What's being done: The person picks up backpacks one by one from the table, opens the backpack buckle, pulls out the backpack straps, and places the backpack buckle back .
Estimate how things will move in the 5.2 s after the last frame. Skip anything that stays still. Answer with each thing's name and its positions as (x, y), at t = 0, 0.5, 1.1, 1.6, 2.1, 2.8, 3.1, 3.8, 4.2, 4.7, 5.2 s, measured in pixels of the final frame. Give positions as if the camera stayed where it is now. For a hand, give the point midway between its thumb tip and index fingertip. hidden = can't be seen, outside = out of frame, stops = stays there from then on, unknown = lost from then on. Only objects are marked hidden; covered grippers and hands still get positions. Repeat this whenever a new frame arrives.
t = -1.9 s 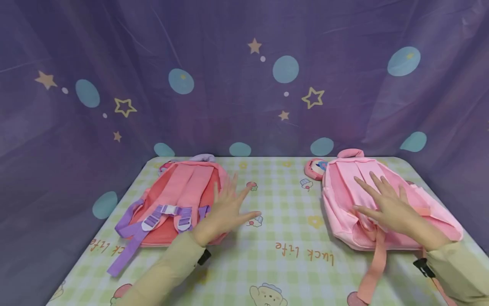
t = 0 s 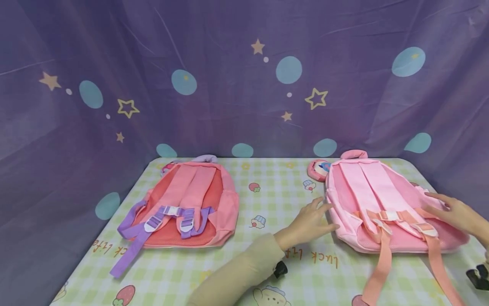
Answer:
light pink backpack with peach straps: (384, 205) (384, 205) (381, 205) (372, 205) (361, 205) (340, 205) (331, 205) (316, 204) (307, 204) (297, 204) (292, 203)
left hand: (331, 215) (344, 224) (340, 226) (329, 225) (319, 225) (297, 224) (289, 224) (273, 223) (265, 222) (254, 222) (248, 221)
right hand: (420, 202) (423, 208) (421, 210) (410, 212) (399, 213) (376, 213) (368, 212) (350, 211) (343, 210) (332, 210) (328, 210)

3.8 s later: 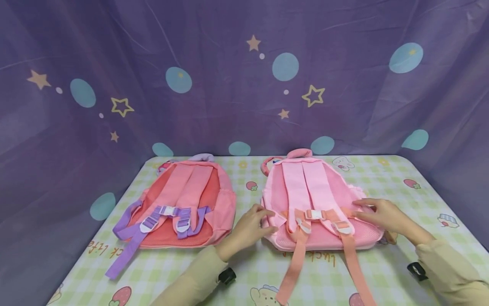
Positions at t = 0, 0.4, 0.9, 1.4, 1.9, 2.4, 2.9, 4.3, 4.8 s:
light pink backpack with peach straps: (313, 202) (304, 202) (294, 203) (289, 202) stops
left hand: (270, 222) (262, 221) (251, 221) (245, 220) (254, 214) (272, 211) (278, 211) stops
right hand: (347, 209) (340, 208) (329, 208) (325, 209) (327, 205) (306, 210) (294, 212) (286, 216) (286, 215)

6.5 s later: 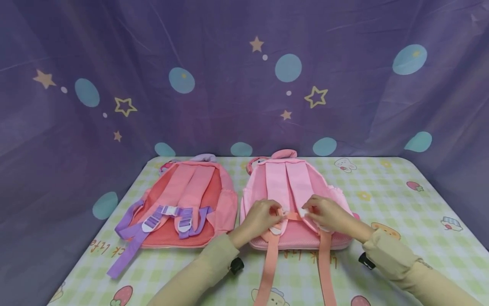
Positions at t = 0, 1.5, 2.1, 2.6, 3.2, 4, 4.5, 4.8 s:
left hand: (277, 213) (273, 200) (273, 195) (273, 195) (275, 198) (276, 201) stops
right hand: (299, 212) (294, 208) (284, 200) (284, 199) (284, 199) (281, 201) (287, 203) (287, 203)

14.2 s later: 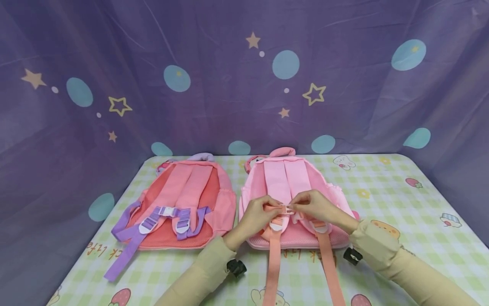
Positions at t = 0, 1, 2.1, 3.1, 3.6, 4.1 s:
left hand: (276, 209) (275, 213) (279, 209) (278, 218) (280, 223) (280, 228)

